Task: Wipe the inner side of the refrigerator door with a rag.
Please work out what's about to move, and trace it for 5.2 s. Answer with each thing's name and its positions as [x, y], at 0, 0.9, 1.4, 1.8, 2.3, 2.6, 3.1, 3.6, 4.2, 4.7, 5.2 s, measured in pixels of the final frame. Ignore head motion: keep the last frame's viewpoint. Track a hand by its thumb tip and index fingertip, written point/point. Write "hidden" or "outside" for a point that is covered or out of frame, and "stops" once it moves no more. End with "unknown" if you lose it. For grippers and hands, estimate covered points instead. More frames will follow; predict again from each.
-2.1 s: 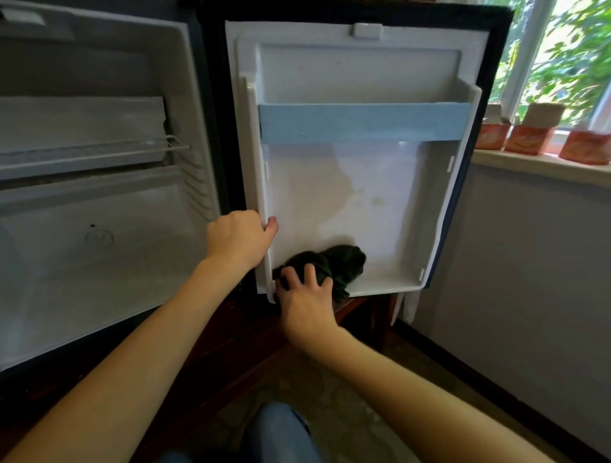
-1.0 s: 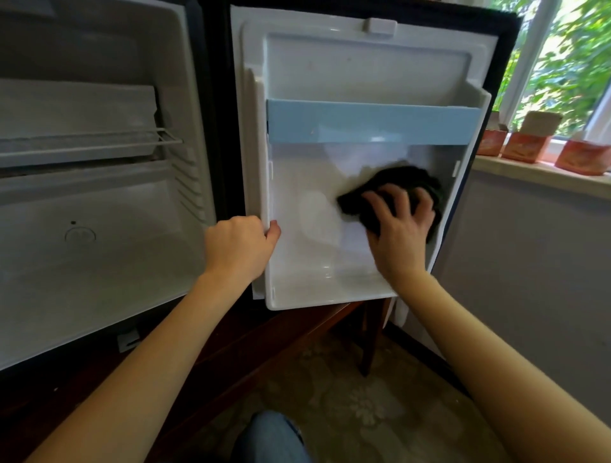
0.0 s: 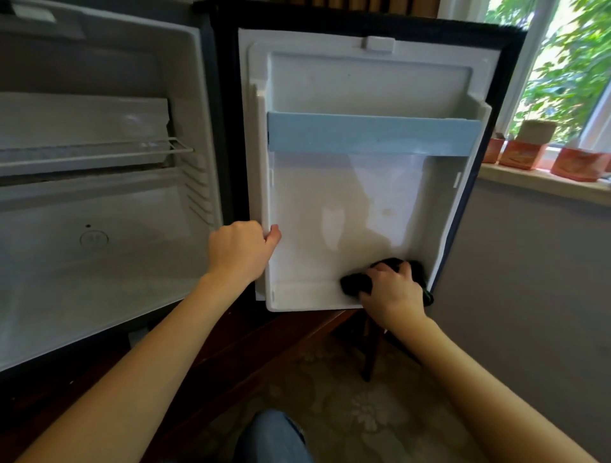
dark green rag: [384, 279] [323, 200] [399, 197] [401, 249] [392, 208] [362, 200] [397, 281] [348, 310] [270, 246] [285, 312] [457, 232]
left hand: [275, 221]/[256, 251] [270, 224]/[252, 249] [272, 219]/[253, 248] [275, 220]/[255, 249] [270, 221]/[249, 250] [271, 222]/[249, 250] [274, 222]/[253, 250] [270, 222]/[249, 251] [258, 268]/[266, 256] [262, 246]/[246, 253] [354, 322]/[343, 295]
right hand: [360, 288]/[362, 269] [280, 208]/[281, 168] [381, 202]/[396, 164] [385, 241]/[419, 215] [379, 182]/[414, 160] [340, 201]/[367, 163] [387, 272]/[410, 271] [334, 281]/[341, 282] [256, 236]/[271, 195] [262, 291]/[261, 285] [462, 201]/[447, 171]

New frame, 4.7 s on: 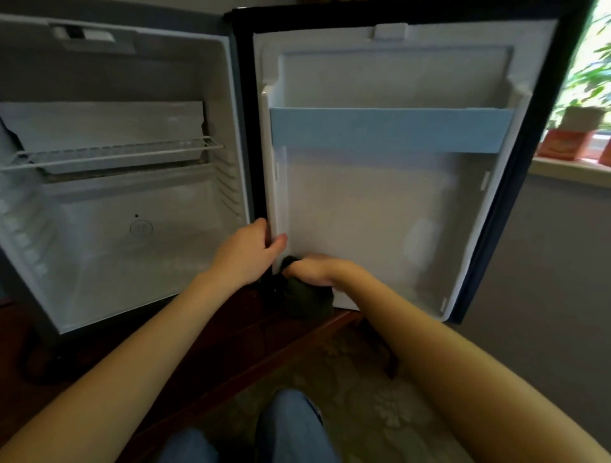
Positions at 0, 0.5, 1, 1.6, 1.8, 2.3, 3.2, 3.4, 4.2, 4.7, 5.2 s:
dark green rag: [304, 294] [464, 215] [463, 247] [400, 337] [390, 307] [369, 93] [332, 183] [445, 198] [468, 232] [357, 243] [350, 222]
left hand: [283, 232]/[269, 238] [367, 304]/[360, 281] [338, 329]/[357, 298] [351, 299]/[370, 271] [358, 284]/[364, 257] [300, 161]/[260, 122] [294, 150]/[272, 168] [293, 150]/[276, 170] [303, 163]/[273, 176] [333, 278]/[361, 258] [345, 222]/[364, 206]
right hand: [283, 273]/[283, 269] [467, 183]/[454, 156] [449, 242]/[445, 195] [404, 294]/[402, 281] [414, 264]/[404, 271] [323, 114]/[299, 42] [332, 180]/[324, 114] [448, 177]/[474, 115] [483, 171]/[495, 189] [440, 232]/[406, 194] [395, 237]/[394, 165]

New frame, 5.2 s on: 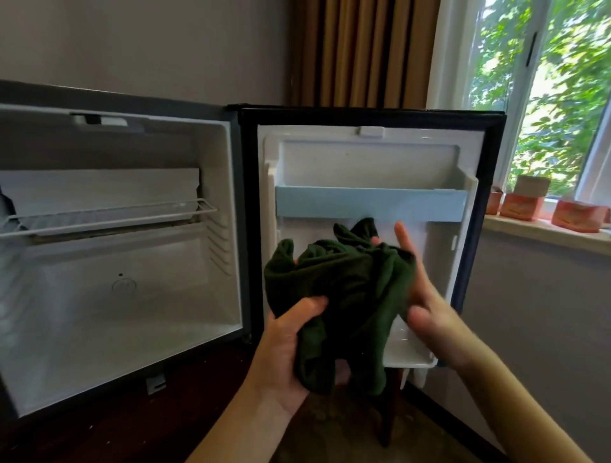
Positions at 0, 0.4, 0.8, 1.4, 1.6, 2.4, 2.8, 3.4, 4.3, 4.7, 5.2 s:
dark green rag: [344, 296] [442, 215] [394, 82] [416, 150] [334, 156] [339, 160] [313, 162] [328, 174] [399, 173] [430, 149] [445, 129]
left hand: [341, 300]/[355, 279] [374, 232]/[345, 194] [342, 216]/[327, 189] [340, 212]/[328, 190] [340, 212]/[330, 191] [262, 165]/[256, 161] [266, 152]/[262, 188] [283, 164]/[267, 186] [284, 163]/[271, 187] [280, 163]/[266, 183] [365, 185]/[347, 191]
right hand: [387, 313]/[380, 239] [450, 208]/[502, 172] [382, 77]/[396, 2] [430, 170]/[383, 166] [333, 169]/[306, 137] [345, 184]/[322, 131] [310, 163]/[302, 130] [321, 174]/[299, 159] [389, 175]/[353, 191] [390, 183]/[361, 184] [453, 86]/[424, 62]

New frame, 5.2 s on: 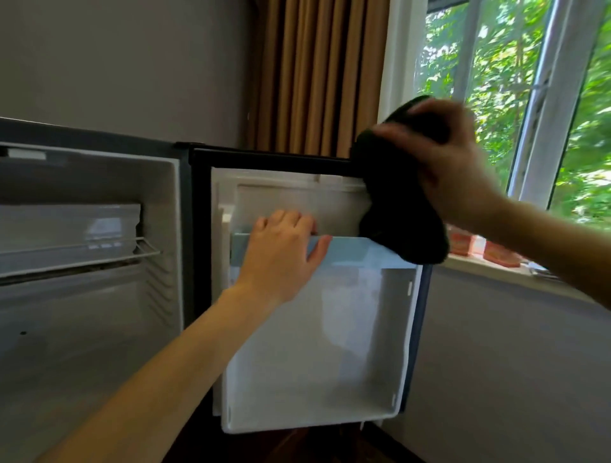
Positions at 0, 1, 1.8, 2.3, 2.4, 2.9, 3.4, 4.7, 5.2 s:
dark green rag: [401, 186] [348, 221] [348, 221] [383, 126] [334, 161] [373, 180] [430, 187] [286, 301] [327, 262]
left hand: [325, 235]/[307, 239] [247, 190]/[235, 182] [247, 212]/[241, 225] [320, 246]/[301, 247] [317, 248]/[299, 249] [318, 246]/[302, 247] [320, 238]/[300, 236] [286, 238]/[283, 214] [259, 241]/[276, 231]
right hand: [406, 148]/[380, 125] [361, 231]/[328, 205] [362, 233]/[336, 213] [403, 126]/[390, 70] [317, 158]/[297, 128] [383, 183]/[348, 174] [418, 195]/[393, 150] [277, 304]/[262, 270] [315, 272]/[329, 226]

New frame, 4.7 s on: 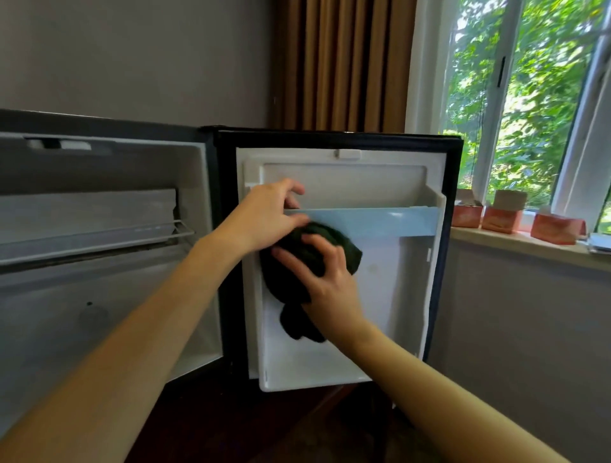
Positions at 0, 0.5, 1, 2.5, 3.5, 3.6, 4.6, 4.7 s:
dark green rag: [307, 275] [344, 235] [277, 310] [209, 316] [241, 357] [246, 397] [523, 214] [510, 196]
left hand: [306, 214]/[303, 190] [279, 217]/[296, 208] [267, 219]/[296, 202] [168, 261]/[211, 260] [244, 352]/[225, 339] [244, 384]/[231, 374] [359, 224]/[342, 209] [357, 221]/[341, 214]
right hand: [300, 278]/[283, 245] [333, 245]/[344, 197] [272, 297]/[285, 259] [276, 252]/[276, 219] [302, 228]/[310, 211] [303, 229]/[311, 211] [504, 207]/[555, 174] [490, 194]/[553, 140]

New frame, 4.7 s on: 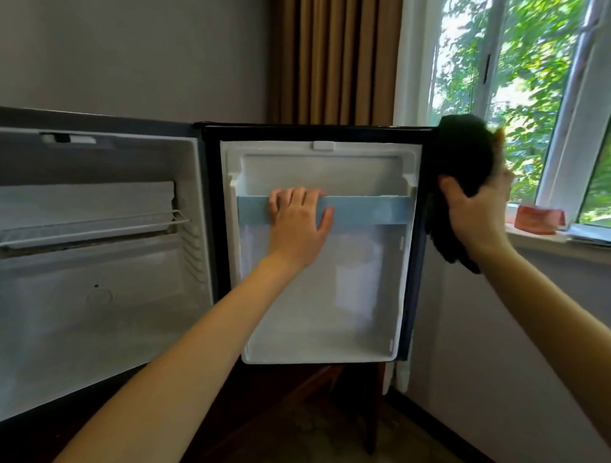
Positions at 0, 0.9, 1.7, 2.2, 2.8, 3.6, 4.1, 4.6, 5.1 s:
dark green rag: [460, 181] [411, 386] [340, 390] [351, 296] [294, 283] [286, 164] [348, 162] [298, 143] [416, 152]
left hand: [328, 205]/[317, 201] [320, 213]/[321, 192] [318, 222]/[321, 194] [318, 209]/[324, 188] [323, 200]/[327, 195] [246, 181]/[220, 189] [276, 189]/[279, 190] [316, 215]/[299, 199] [316, 210]/[300, 196]
right hand: [443, 180]/[495, 131] [406, 374]/[401, 366] [343, 376]/[334, 373] [345, 296]/[373, 264] [303, 297]/[271, 273] [299, 174]/[254, 177] [355, 174]/[317, 153] [303, 172]/[273, 134] [426, 173]/[405, 137]

